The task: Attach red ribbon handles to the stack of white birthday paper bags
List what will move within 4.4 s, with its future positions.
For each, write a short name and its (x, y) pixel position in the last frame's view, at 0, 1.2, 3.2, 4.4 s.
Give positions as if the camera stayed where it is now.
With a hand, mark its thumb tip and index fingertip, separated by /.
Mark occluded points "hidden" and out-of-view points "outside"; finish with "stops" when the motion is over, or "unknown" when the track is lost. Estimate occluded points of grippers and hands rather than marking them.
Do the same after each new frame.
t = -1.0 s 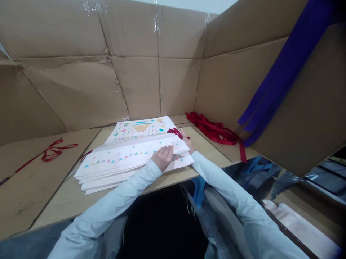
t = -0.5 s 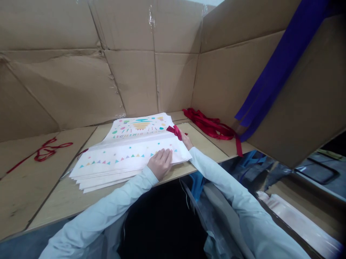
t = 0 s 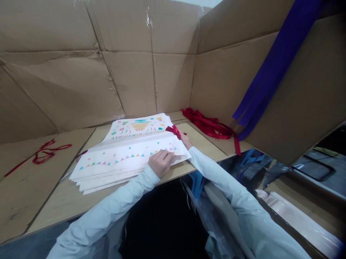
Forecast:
left hand: (172, 156)/(174, 155) (145, 171)/(148, 158) (163, 149)/(167, 141) unknown

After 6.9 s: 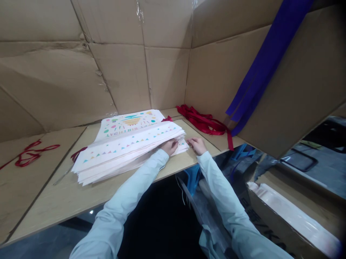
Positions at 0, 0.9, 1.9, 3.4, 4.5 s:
left hand: (177, 143)/(178, 145) (172, 143)/(181, 138) (175, 146)/(180, 145) (179, 141)/(183, 138) (182, 147)/(181, 143)
right hand: (188, 139)/(186, 141) (187, 140)/(186, 144) (187, 142)/(186, 144) (189, 146)/(181, 142) (190, 147)/(182, 143)

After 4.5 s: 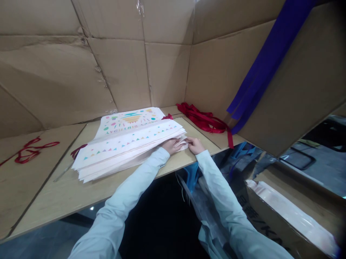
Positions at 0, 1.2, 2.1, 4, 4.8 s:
left hand: (182, 145)/(181, 141) (180, 147)/(182, 134) (178, 140)/(180, 131) (180, 142)/(182, 138) (179, 141)/(179, 142)

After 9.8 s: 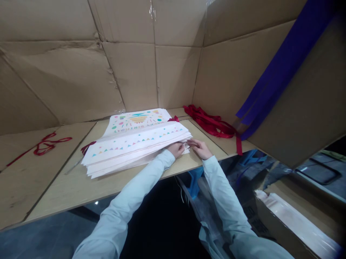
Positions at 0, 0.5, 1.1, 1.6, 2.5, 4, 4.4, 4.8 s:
left hand: (184, 146)/(185, 147) (185, 147)/(187, 144) (184, 146)/(186, 145) (184, 146)/(187, 142) (185, 146)/(187, 137) (182, 146)/(184, 146) stops
right hand: (193, 148)/(186, 141) (192, 148)/(186, 143) (190, 148)/(185, 146) (194, 147)/(187, 145) (196, 145)/(190, 142) (194, 145)/(188, 143) (195, 139)/(196, 142) (194, 139)/(198, 144)

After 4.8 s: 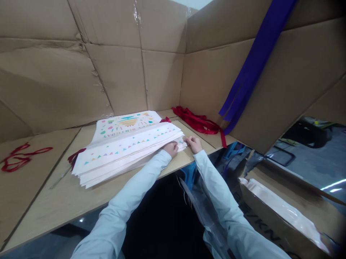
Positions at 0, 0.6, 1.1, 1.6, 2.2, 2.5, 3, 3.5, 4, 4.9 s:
left hand: (177, 146)/(178, 146) (181, 151)/(181, 145) (172, 144)/(175, 140) (163, 131)/(161, 124) stops
right hand: (185, 137)/(189, 142) (185, 138)/(186, 142) (179, 141)/(176, 141) (164, 138)/(162, 126) (163, 142)/(162, 132) (164, 142)/(164, 130) (168, 136)/(168, 138) (169, 136)/(166, 132) (169, 137)/(167, 135) (169, 137)/(169, 141)

